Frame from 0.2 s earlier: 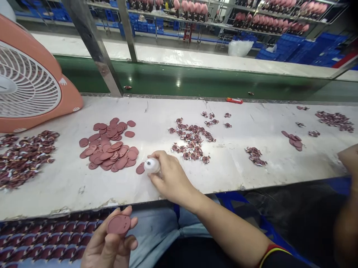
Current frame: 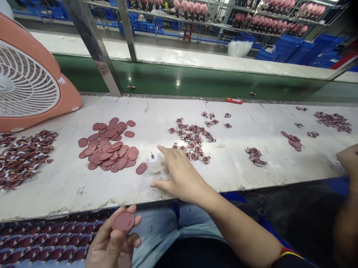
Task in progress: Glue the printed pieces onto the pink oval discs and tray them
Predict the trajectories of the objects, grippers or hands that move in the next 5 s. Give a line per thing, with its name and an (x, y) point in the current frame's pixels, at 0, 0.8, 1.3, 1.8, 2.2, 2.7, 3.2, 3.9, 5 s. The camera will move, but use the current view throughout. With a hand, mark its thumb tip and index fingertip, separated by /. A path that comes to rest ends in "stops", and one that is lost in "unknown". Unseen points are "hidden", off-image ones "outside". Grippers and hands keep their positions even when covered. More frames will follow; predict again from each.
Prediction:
pink oval disc: (124, 223) (161, 216) (166, 225) (167, 232) (166, 230) (164, 232) (164, 231) (162, 234) (153, 229)
maroon printed piece: (205, 159) (195, 196) (181, 211) (172, 224) (170, 228) (169, 231) (167, 234) (165, 235) (157, 233)
left hand: (125, 225)/(121, 209) (157, 211)/(164, 205) (162, 222)/(169, 213) (160, 225)/(172, 224) (161, 225)/(170, 226) (160, 228)/(169, 224) (159, 226)/(165, 228) (158, 227)/(164, 229) (151, 224)/(158, 219)
right hand: (157, 178)/(160, 150) (195, 191)/(188, 194) (183, 212)/(178, 206) (176, 225)/(172, 224) (176, 228)/(170, 230) (176, 229)/(171, 234) (174, 234)/(168, 239) (173, 235)/(168, 242) (161, 254)/(153, 242)

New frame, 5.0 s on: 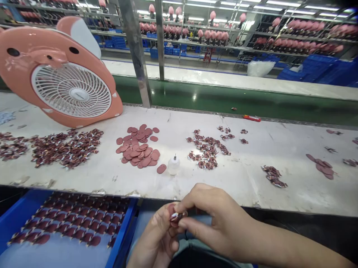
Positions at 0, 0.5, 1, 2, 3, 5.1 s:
pink oval disc: (173, 215) hidden hidden (139, 231) (138, 205) (28, 250)
maroon printed piece: (177, 217) hidden hidden (137, 234) (134, 220) (16, 258)
right hand: (181, 231)/(177, 219) (233, 101)/(236, 98) (233, 112)/(235, 114) (155, 234)/(134, 233) (151, 218)/(133, 219) unknown

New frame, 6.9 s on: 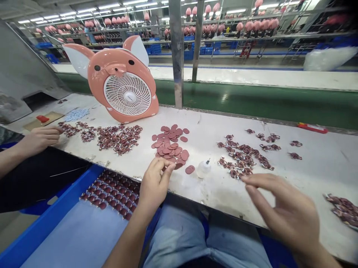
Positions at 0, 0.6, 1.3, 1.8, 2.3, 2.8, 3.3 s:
translucent glue bottle: (203, 169) (203, 169) (221, 173) (256, 224) (260, 236) (265, 252) (265, 253)
pink oval disc: (177, 166) (202, 248) (182, 222) (189, 212) (195, 223) stops
left hand: (173, 165)/(175, 168) (200, 255)/(204, 247) (174, 223)/(187, 213) (182, 210)/(189, 200) (192, 228)/(196, 211) stops
right hand: (247, 186)/(243, 182) (199, 238)/(199, 249) (209, 179)/(214, 168) (251, 225)/(254, 205) unknown

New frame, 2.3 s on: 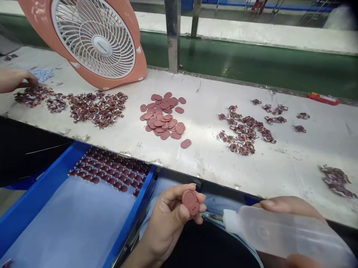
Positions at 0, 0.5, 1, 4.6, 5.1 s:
translucent glue bottle: (264, 212) (272, 230) (271, 230) (202, 129) (202, 129)
pink oval disc: (191, 203) (191, 202) (191, 201) hidden (203, 190)
maroon printed piece: hidden hidden hidden (251, 153) (262, 149)

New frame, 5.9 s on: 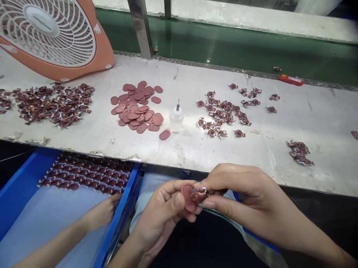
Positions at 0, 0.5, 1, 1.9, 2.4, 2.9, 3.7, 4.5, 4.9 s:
pink oval disc: (189, 197) (190, 197) (189, 198) (187, 196) (184, 193) (182, 192) (170, 183) (125, 176) (151, 187)
maroon printed piece: (201, 194) (197, 199) (195, 202) (190, 202) (188, 197) (185, 197) (175, 186) (129, 173) (151, 191)
maroon printed piece: (156, 51) (156, 51) (156, 51) (156, 51) (156, 51) (156, 51) (156, 51) (239, 74) (237, 90)
left hand: (185, 193)/(196, 189) (187, 193)/(196, 188) (186, 192)/(195, 189) (184, 191)/(190, 186) (182, 188)/(189, 183) (180, 188)/(187, 183) (164, 182)/(173, 173) (129, 182)/(129, 168) (142, 184)/(158, 178)
right hand: (205, 202)/(196, 198) (204, 203)/(192, 201) (202, 207)/(197, 215) (198, 205)/(193, 216) (194, 200)/(190, 209) (191, 199)/(186, 207) (203, 136)/(197, 119) (238, 71)/(239, 72) (223, 142)/(214, 141)

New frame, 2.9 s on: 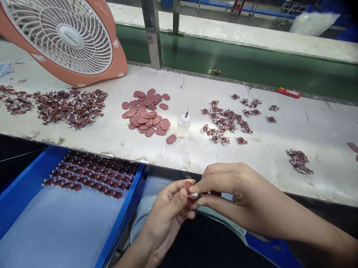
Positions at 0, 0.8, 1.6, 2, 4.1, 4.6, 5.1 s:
pink oval disc: (190, 193) (179, 182) (137, 171) (159, 186) (75, 197) (78, 194) (71, 193)
maroon printed piece: (195, 196) (186, 184) (142, 167) (159, 189) (67, 201) (70, 197) (62, 190)
maroon printed piece: (217, 71) (217, 71) (241, 86) (241, 101) stops
left hand: (189, 188)/(194, 185) (175, 182)/(181, 174) (145, 179)/(143, 168) (153, 183)/(167, 179) (79, 197)/(74, 195) (82, 195)/(76, 194) (67, 191)/(59, 189)
right hand: (200, 199)/(195, 205) (212, 141)/(205, 125) (240, 83)/(241, 84) (228, 147)/(221, 146) unknown

